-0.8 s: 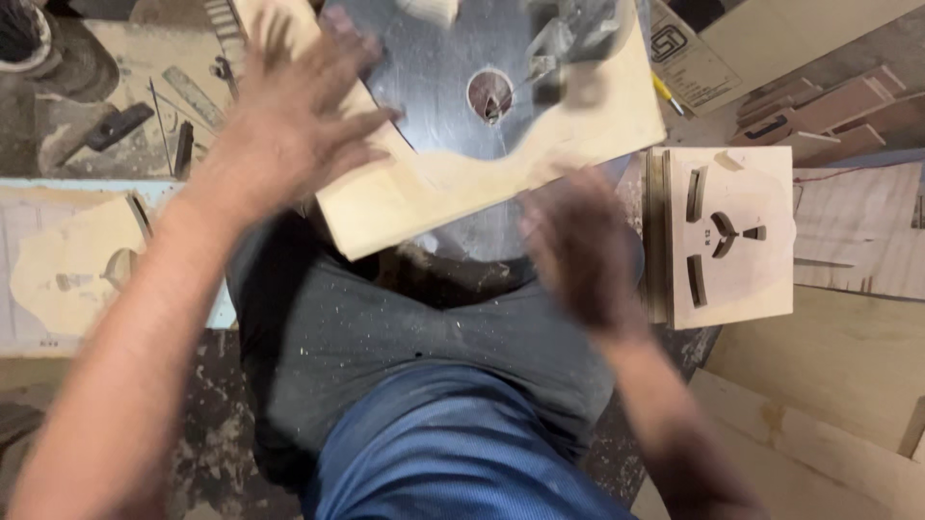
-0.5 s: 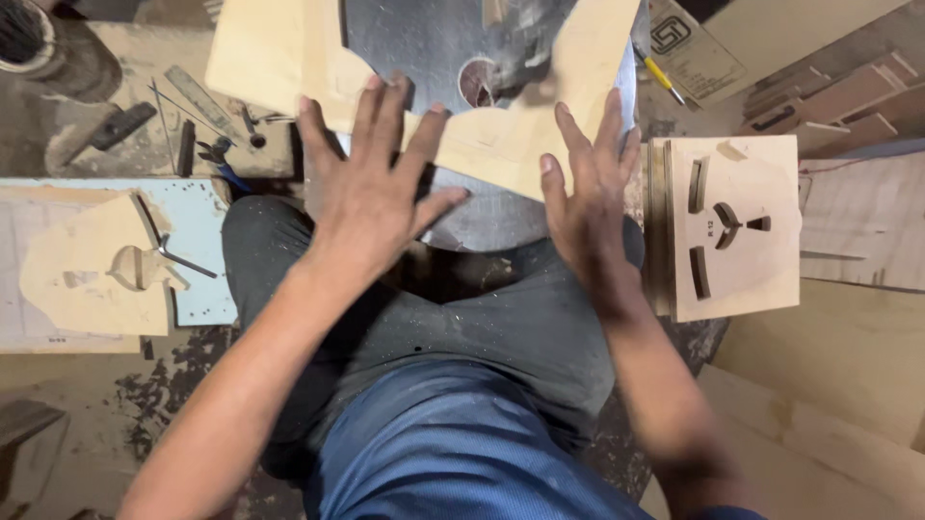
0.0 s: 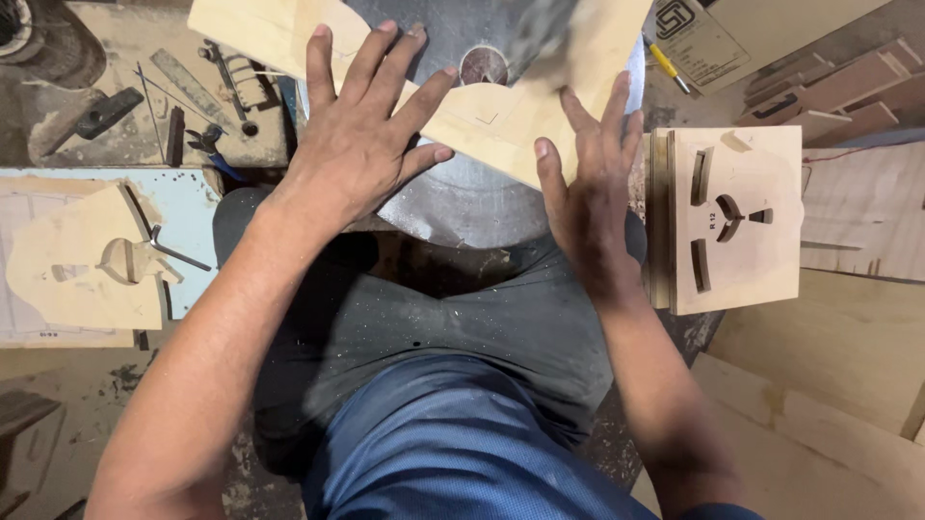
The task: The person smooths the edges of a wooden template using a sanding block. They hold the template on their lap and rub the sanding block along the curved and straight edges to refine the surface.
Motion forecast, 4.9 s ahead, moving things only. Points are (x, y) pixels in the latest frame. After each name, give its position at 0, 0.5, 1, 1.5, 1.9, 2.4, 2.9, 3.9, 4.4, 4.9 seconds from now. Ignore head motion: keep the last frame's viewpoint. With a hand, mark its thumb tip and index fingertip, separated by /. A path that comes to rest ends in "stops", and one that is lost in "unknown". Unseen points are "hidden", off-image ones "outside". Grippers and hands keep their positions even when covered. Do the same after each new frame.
plywood template with a large shaped cutout: (455, 72) (470, 79) (481, 80) (486, 79) (485, 78) (379, 66) (368, 63) (346, 99) (361, 174) (357, 174)
left hand: (450, 158)/(448, 75) (453, 148)/(451, 60) (452, 135)/(458, 50) (451, 134)/(462, 46) (456, 129)/(456, 42) (443, 163)/(441, 101) (441, 170)/(437, 105) (189, 71)/outside (250, 247)/(261, 233) (248, 248)/(277, 235)
right hand: (542, 145)/(566, 100) (542, 140)/(569, 95) (541, 136)/(569, 96) (541, 135)/(572, 96) (546, 125)/(575, 85) (576, 80)/(597, 25) (563, 72)/(561, 47) (533, 90)/(546, 44) (526, 65)/(538, 20) (525, 49)/outside

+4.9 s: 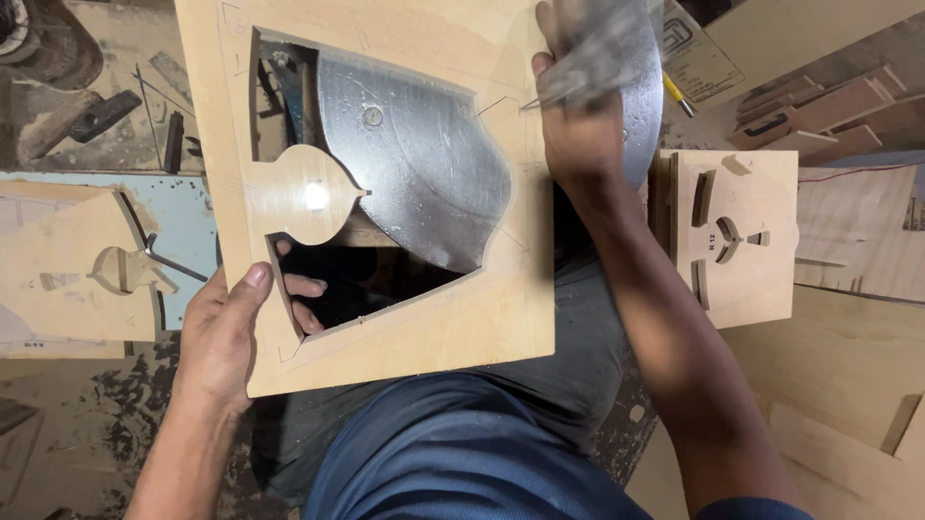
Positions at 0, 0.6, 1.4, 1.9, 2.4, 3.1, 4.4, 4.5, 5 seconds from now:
plywood template with a large shaped cutout: (373, 188) (381, 182) (420, 40) (493, 76) (432, 100) (496, 79) (502, 82) (502, 78) (502, 73)
left hand: (260, 263)/(288, 248) (272, 259)/(296, 243) (441, 95)/(412, 42) (417, 72)/outside (497, 197)/(443, 104) (494, 198)/(498, 82) (492, 182)/(496, 65) stops
right hand: (546, 66)/(563, 16) (533, 67)/outside (598, 143)/(599, 111) (582, 251)/(585, 225) (559, 204)/(577, 160) (511, 176)/(579, 98) (509, 162)/(567, 93) (508, 162)/(573, 88) (508, 159)/(564, 88)

